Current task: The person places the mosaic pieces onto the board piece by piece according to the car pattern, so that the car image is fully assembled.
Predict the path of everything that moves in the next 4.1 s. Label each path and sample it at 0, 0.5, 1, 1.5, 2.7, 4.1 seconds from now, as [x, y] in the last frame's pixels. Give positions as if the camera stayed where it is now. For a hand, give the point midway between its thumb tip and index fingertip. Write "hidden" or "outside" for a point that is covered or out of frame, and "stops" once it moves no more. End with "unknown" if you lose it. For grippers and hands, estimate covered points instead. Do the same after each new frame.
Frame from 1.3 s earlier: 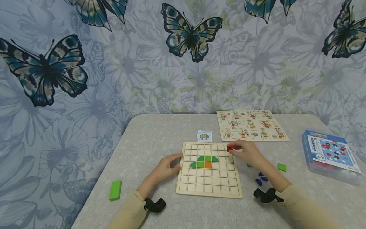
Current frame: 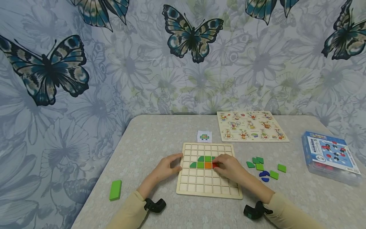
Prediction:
dark green quarter-circle tile: [250, 165] [250, 165] [250, 165] [248, 162] [222, 164] [223, 167]
right hand: [208, 165] [217, 160] [241, 159] [241, 160] [214, 165] [254, 159]

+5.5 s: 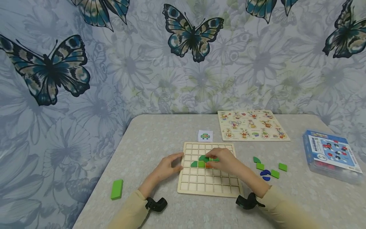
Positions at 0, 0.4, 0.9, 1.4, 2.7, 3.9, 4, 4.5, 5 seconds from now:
dark green quarter-circle tile: [206, 159] [196, 168] [194, 170] stops
light green square tile: [283, 167] [283, 167] [283, 167] [283, 167] [282, 165] [226, 158] [218, 159] [203, 169] [201, 170]
right hand: [201, 161] [190, 169] [189, 171] [189, 171] [275, 163] [220, 158] [212, 160] [196, 169] [195, 171]

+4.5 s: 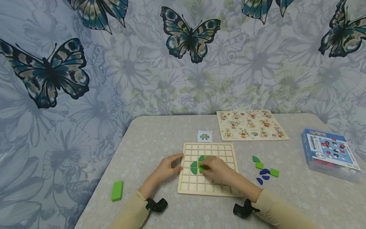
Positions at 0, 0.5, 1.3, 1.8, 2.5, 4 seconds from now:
light green square tile: [260, 165] [260, 165] [259, 165] [258, 165] [257, 165] [208, 170]
right hand: [196, 169] [194, 171] [239, 158] [252, 164] [251, 166] [202, 170]

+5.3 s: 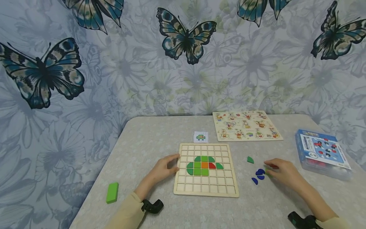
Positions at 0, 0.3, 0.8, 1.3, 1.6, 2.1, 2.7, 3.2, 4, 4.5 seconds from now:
light green square tile: [268, 172] [268, 171] [268, 169] [255, 162] [227, 163] [213, 171] stops
right hand: [260, 167] [260, 171] [259, 170] [249, 163] [221, 164] [206, 171] [205, 173] [237, 157] [241, 158] [238, 159]

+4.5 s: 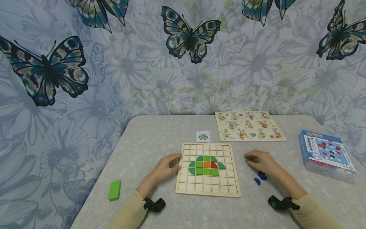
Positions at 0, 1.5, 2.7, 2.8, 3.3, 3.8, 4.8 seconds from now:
dark green quarter-circle tile: [248, 160] [222, 170] stops
blue semicircle tile: [263, 170] [263, 170] [262, 167] [260, 166] [214, 165] [198, 173] [200, 176]
right hand: [240, 159] [215, 171] [256, 167] [254, 165] [209, 165] [192, 173] [210, 166]

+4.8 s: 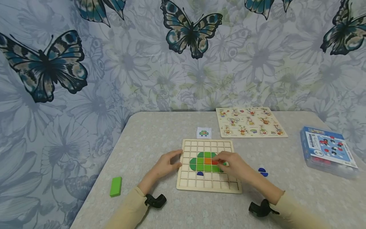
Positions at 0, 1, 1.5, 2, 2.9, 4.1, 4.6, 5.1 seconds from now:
blue semicircle tile: [265, 174] [264, 173] [261, 173] [228, 167] [199, 176] stops
blue semicircle tile: [262, 170] [262, 170] [262, 170] [262, 170] [262, 170] [261, 169] [234, 165] [216, 173]
right hand: [211, 163] [257, 173] [255, 173] [222, 168] [192, 176] [254, 168] [228, 165] [208, 175]

